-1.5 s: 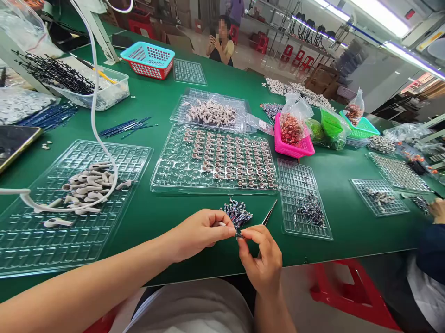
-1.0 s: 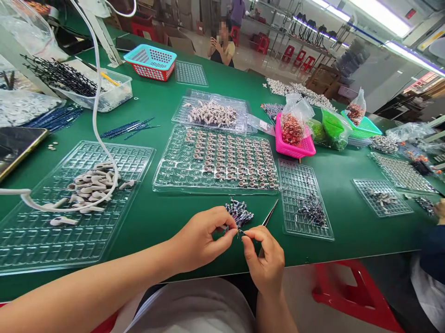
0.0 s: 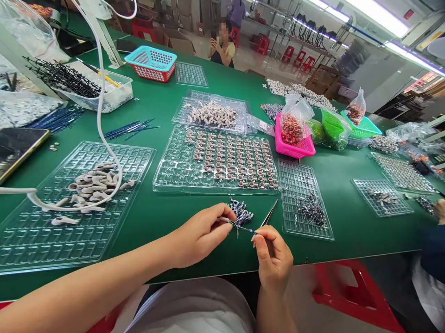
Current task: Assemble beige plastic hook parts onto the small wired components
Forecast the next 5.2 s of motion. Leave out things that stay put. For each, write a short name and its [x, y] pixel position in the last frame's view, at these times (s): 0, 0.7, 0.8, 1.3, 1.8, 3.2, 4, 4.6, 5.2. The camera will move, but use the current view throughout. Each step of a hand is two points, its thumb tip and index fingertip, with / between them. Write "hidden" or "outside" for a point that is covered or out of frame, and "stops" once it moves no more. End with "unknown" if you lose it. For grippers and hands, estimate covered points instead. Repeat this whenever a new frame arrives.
beige plastic hook part: [225, 220] [234, 221] [233, 220] [235, 222] [235, 221] [237, 227] [239, 229] [241, 233] [243, 231]
left hand: [231, 225]/[233, 228] [240, 221]/[237, 222] [240, 221]/[237, 221] [241, 222]/[237, 223] [240, 221]/[237, 222] [239, 230]/[239, 227] [239, 231]/[240, 228] [241, 237]/[242, 233] [242, 243]/[244, 230]
right hand: [258, 238]/[255, 237] [258, 240]/[257, 236] [257, 240]/[257, 236] [254, 239]/[254, 236] [252, 240]/[252, 236] [250, 237]/[247, 237] [249, 238]/[245, 234] [247, 240]/[246, 232] [251, 237]/[248, 237]

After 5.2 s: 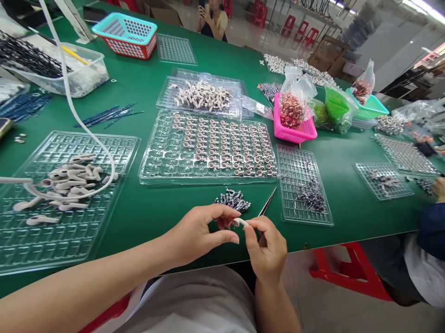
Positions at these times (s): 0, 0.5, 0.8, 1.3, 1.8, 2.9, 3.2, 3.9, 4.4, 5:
beige plastic hook part: [239, 222] [240, 221] [227, 220] [74, 153] hidden hidden hidden hidden hidden hidden
beige plastic hook part: hidden hidden hidden hidden hidden [222, 210] [223, 210] [214, 216] [212, 216] [215, 213]
small blue wired component: hidden hidden hidden hidden hidden hidden [243, 215] [232, 227] [234, 227] [237, 224]
left hand: [238, 234]/[240, 220] [230, 222]/[234, 223] [212, 217]/[214, 219] [85, 155]/[88, 150] [179, 125]/[175, 119] [225, 214]/[230, 210] [225, 212]/[224, 205] [231, 222]/[224, 230] [231, 225]/[223, 232] [236, 223]/[223, 225]

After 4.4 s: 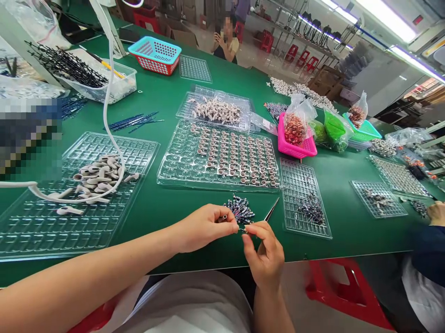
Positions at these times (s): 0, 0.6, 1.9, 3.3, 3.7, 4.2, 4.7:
beige plastic hook part: [224, 218] [227, 216] [241, 218] [238, 218] [240, 221] [241, 224] [240, 225]
small blue wired component: [242, 230] [245, 228] [252, 223] [247, 224] [245, 227] [245, 229] hidden
left hand: [241, 228]/[233, 234] [247, 226]/[233, 228] [245, 221]/[246, 221] [240, 222]/[240, 218] [238, 224]/[243, 219] stops
right hand: [247, 236]/[246, 231] [250, 234]/[248, 235] [258, 236]/[257, 235] [250, 234]/[249, 234] [248, 234]/[246, 236] [247, 233]/[244, 233] [246, 233]/[242, 231]

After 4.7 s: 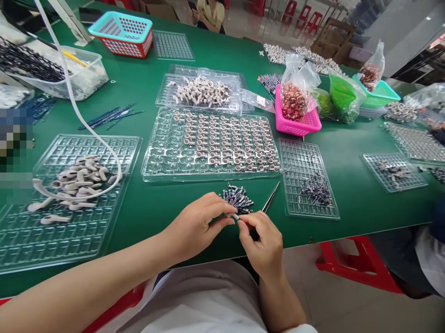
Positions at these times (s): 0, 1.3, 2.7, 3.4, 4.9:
beige plastic hook part: [234, 216] [238, 221] [152, 199] hidden hidden
left hand: [231, 216]/[237, 212] [234, 223]/[240, 220] [139, 197]/[149, 198] [182, 117]/[178, 111] [218, 209]/[226, 215]
right hand: [242, 223]/[238, 222] [244, 227]/[241, 222] [238, 232]/[237, 224] unknown

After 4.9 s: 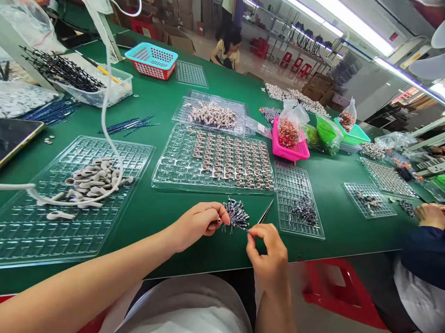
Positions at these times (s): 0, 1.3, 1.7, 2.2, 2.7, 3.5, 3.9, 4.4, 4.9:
beige plastic hook part: [219, 220] [218, 225] [219, 227] [218, 229] [217, 228] [228, 222] [231, 221] stops
left hand: [221, 218]/[227, 225] [242, 233]/[232, 241] [242, 235]/[231, 240] [242, 242]/[232, 244] [241, 241]/[232, 242] [235, 225]/[240, 223] [233, 221]/[240, 220] [236, 226]/[240, 222] [236, 226]/[239, 220]
right hand: [253, 236]/[250, 236] [242, 240]/[239, 240] [245, 241]/[242, 241] [246, 241]/[244, 242] [247, 242]/[245, 242] [248, 238]/[248, 235] [247, 237]/[246, 234] [246, 237]/[245, 236] [244, 237]/[243, 237]

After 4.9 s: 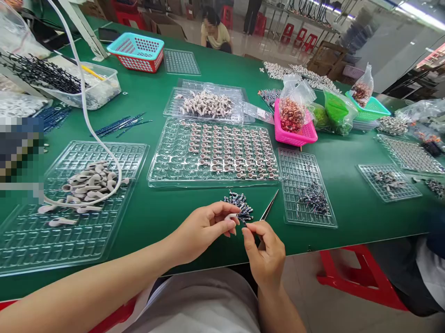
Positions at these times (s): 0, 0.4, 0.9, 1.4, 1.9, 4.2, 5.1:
beige plastic hook part: [232, 216] [231, 220] [233, 224] [237, 229] [237, 231] hidden hidden
left hand: [236, 222]/[241, 215] [231, 223]/[238, 219] [232, 225]/[238, 224] [236, 231]/[240, 228] [236, 233]/[241, 229] [195, 148]/[190, 146] [235, 209]/[239, 209]

